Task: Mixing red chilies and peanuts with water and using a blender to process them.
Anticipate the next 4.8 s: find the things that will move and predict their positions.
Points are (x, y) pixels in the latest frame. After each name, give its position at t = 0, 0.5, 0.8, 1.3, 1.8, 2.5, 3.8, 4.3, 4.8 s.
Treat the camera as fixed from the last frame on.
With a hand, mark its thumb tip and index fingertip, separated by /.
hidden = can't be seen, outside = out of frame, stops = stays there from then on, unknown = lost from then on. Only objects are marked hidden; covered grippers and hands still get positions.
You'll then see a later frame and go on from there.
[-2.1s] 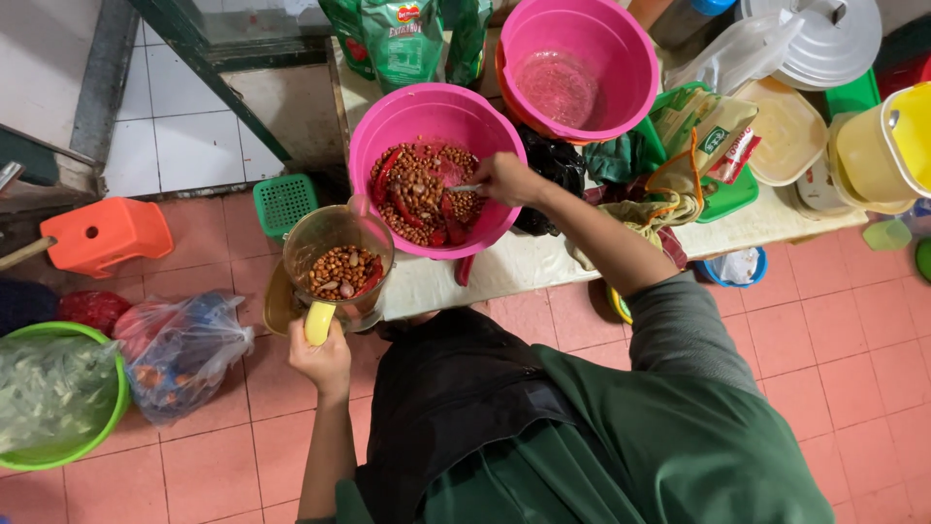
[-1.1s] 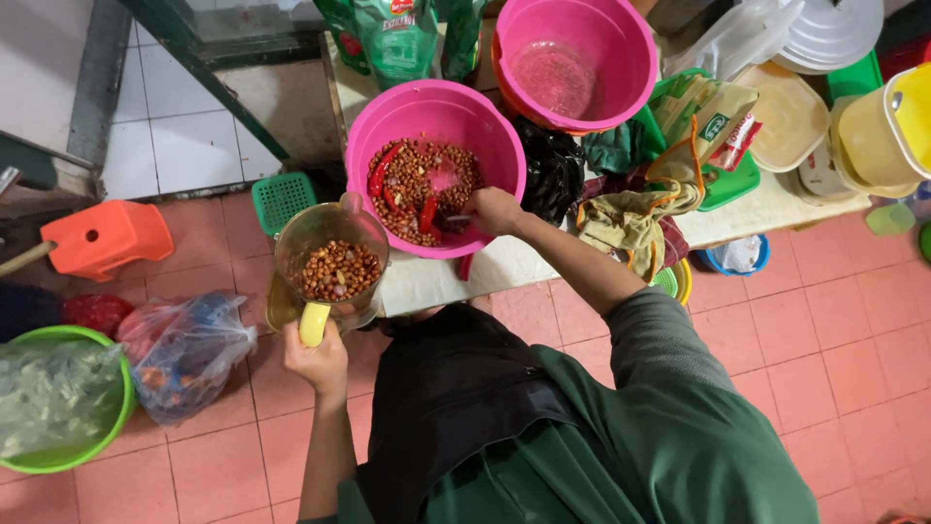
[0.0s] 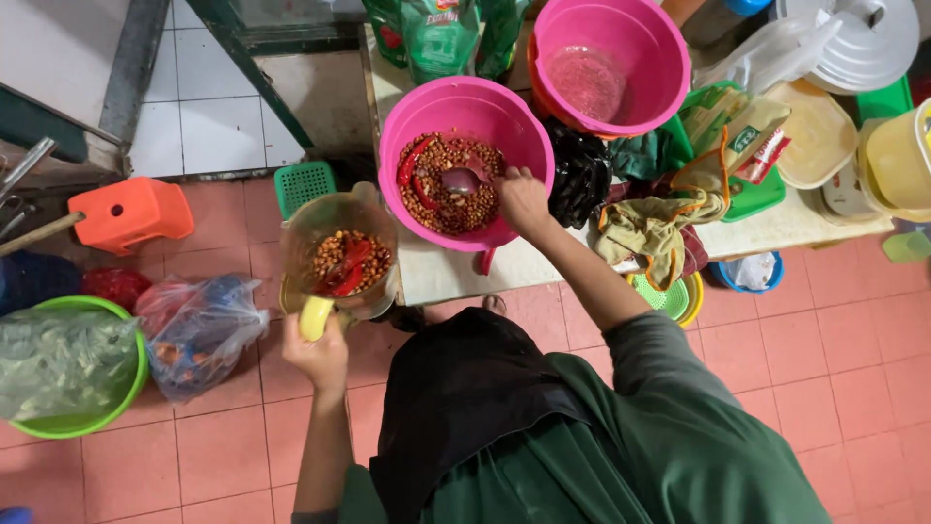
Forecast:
clear blender jug with yellow handle: (339, 258) (435, 265) (677, 334) (859, 383) outside outside outside outside outside
metal spoon: (471, 180) (487, 193) (487, 193) hidden hidden hidden hidden hidden hidden
left hand: (328, 311)/(316, 310) (377, 322)/(366, 300) (616, 348)/(605, 343) (812, 371)/(805, 366) outside outside outside outside outside
right hand: (506, 193)/(489, 181) (551, 243)/(554, 229) (666, 356)/(666, 346) (764, 454)/(765, 444) (860, 410)/(832, 397) outside outside outside outside

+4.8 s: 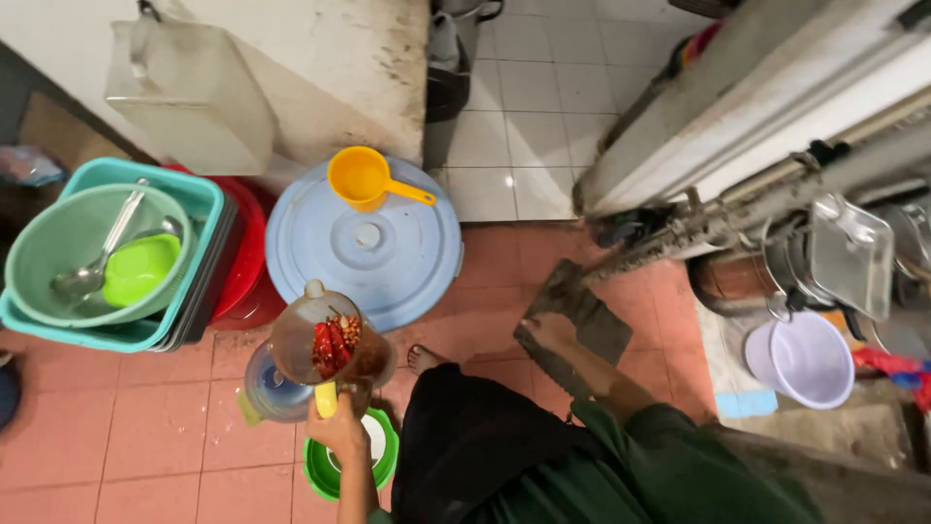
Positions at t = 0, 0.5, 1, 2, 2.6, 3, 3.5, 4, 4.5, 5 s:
clear blender jug with yellow handle: (327, 342) (305, 279) (323, 257) (342, 206) (338, 199) (343, 197) (351, 194) (356, 213) (401, 156) (492, 41)
orange-yellow water dipper: (365, 179) (365, 174) (360, 169) (304, 91) (291, 70) (285, 43) (282, 8) (341, 95) (378, 101) (423, 62)
left hand: (344, 385)/(337, 381) (334, 319)/(332, 325) (363, 278)/(358, 282) (370, 242)/(368, 255) (369, 238)/(368, 251) (372, 234)/(373, 248) (381, 231)/(383, 244) (397, 244)/(398, 254) (425, 196)/(422, 208) (494, 73)/(487, 78)
right hand: (529, 325)/(531, 321) (401, 206)/(408, 175) (397, 202)/(402, 200) (386, 108)/(379, 92) (380, 97)/(369, 75) (380, 87)/(375, 61) (375, 75)/(366, 52) (396, 151)/(395, 145) (415, 180)/(414, 173) (570, 145)/(571, 147)

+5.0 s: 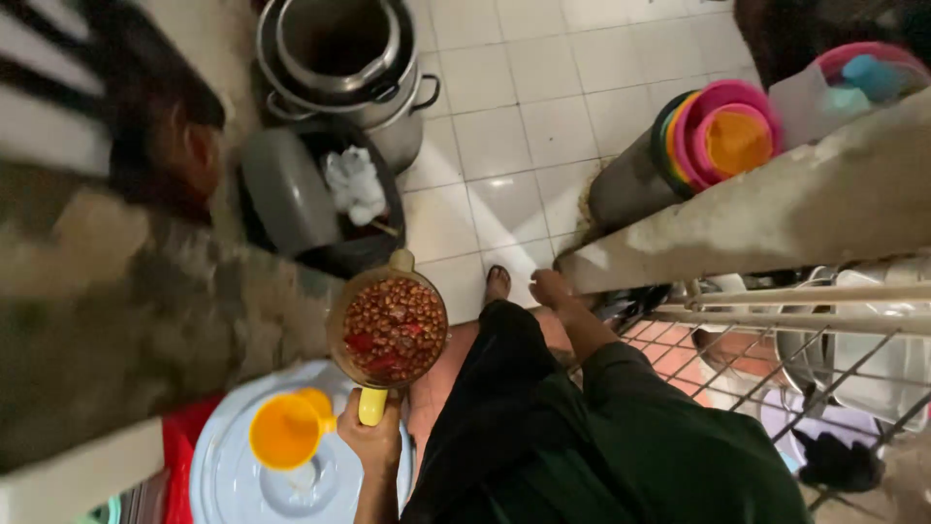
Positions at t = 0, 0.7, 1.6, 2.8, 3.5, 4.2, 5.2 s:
clear blender jug with yellow handle: (388, 329) outside outside outside outside outside outside
left hand: (393, 389)/(384, 396) (414, 11)/(406, 13) outside outside outside outside outside
right hand: (533, 292)/(535, 290) (557, 143)/(556, 141) outside outside outside outside outside

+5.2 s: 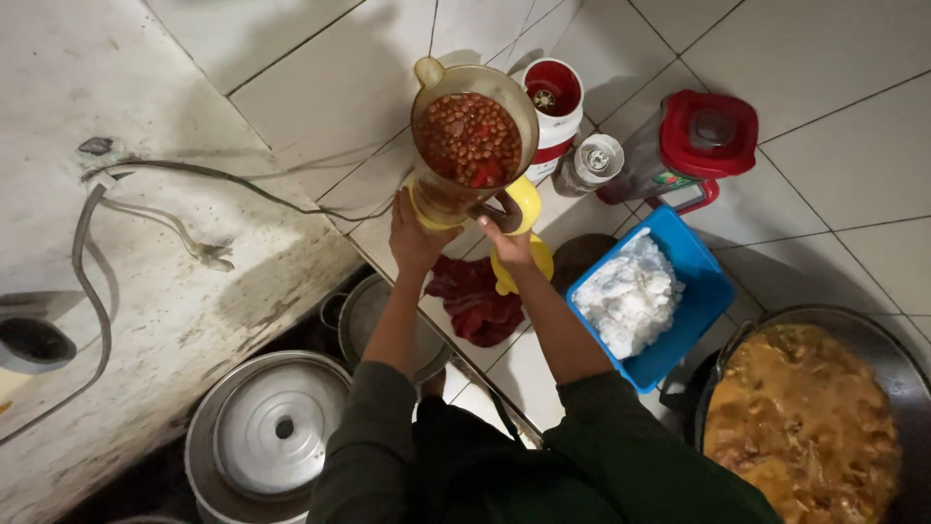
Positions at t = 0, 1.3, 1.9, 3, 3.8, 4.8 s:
clear blender jug with yellow handle: (468, 143) (463, 188) stops
yellow blender lid: (524, 265) (526, 296) (480, 142) stops
dark red cloth: (474, 298) (474, 298) (474, 298) (474, 298) (474, 298) (424, 306)
left hand: (459, 228)/(401, 186) (483, 315)/(477, 290) (424, 158)/(453, 115) (380, 251)/(382, 224) (393, 465)/(398, 448) (375, 477)/(375, 475)
right hand: (483, 215)/(498, 185) (573, 296)/(570, 269) (511, 203)/(510, 189) (441, 269)/(486, 227) (421, 264)/(455, 220) (425, 318)/(408, 303)

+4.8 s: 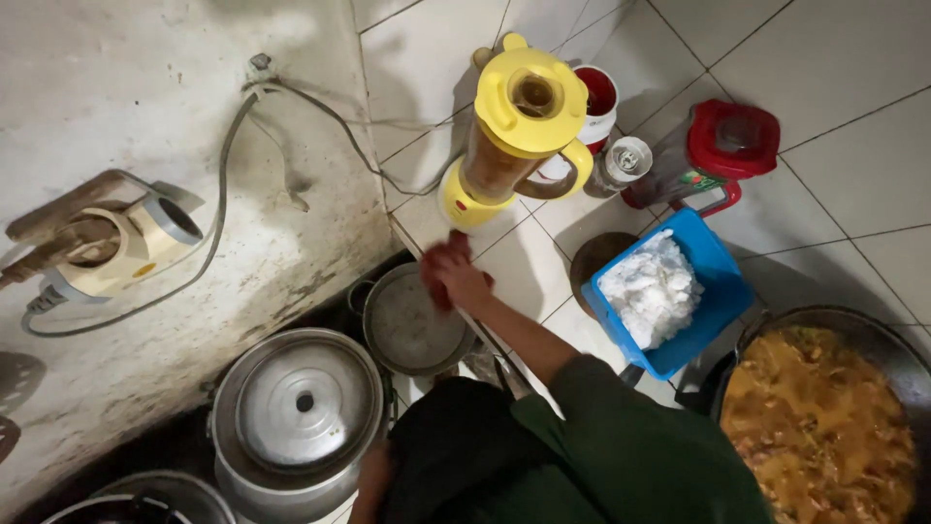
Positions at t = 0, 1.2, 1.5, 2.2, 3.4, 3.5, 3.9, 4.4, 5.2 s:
dark red cloth: (449, 271) (545, 218) (535, 218) stops
left hand: (385, 441)/(385, 441) (369, 444)/(366, 445) (372, 444)/(372, 441) (366, 467)/(367, 460) (350, 468)/(354, 453) (358, 461)/(355, 451) (357, 449)/(357, 443) (359, 454)/(355, 447) (367, 183)/(372, 132)
right hand: (448, 285)/(433, 271) (500, 215)/(515, 184) (502, 216)/(513, 172) (454, 207)/(505, 176) (453, 199)/(513, 172) (453, 198)/(512, 172) (454, 198)/(508, 173) (451, 200)/(511, 173) (451, 195)/(498, 169)

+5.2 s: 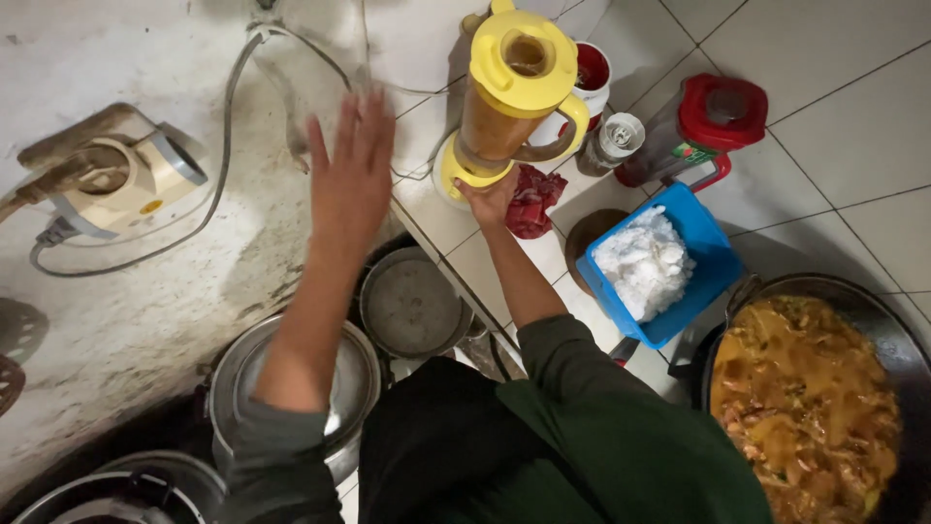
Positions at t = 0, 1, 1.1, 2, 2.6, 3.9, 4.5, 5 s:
left hand: (376, 159)/(382, 109) (366, 62)/(372, 17) (369, 64)/(375, 16) (346, 484)/(328, 448) outside outside outside outside
right hand: (454, 179)/(499, 153) (454, 198)/(516, 164) (453, 198)/(516, 165) (351, 475)/(334, 456) outside outside outside outside

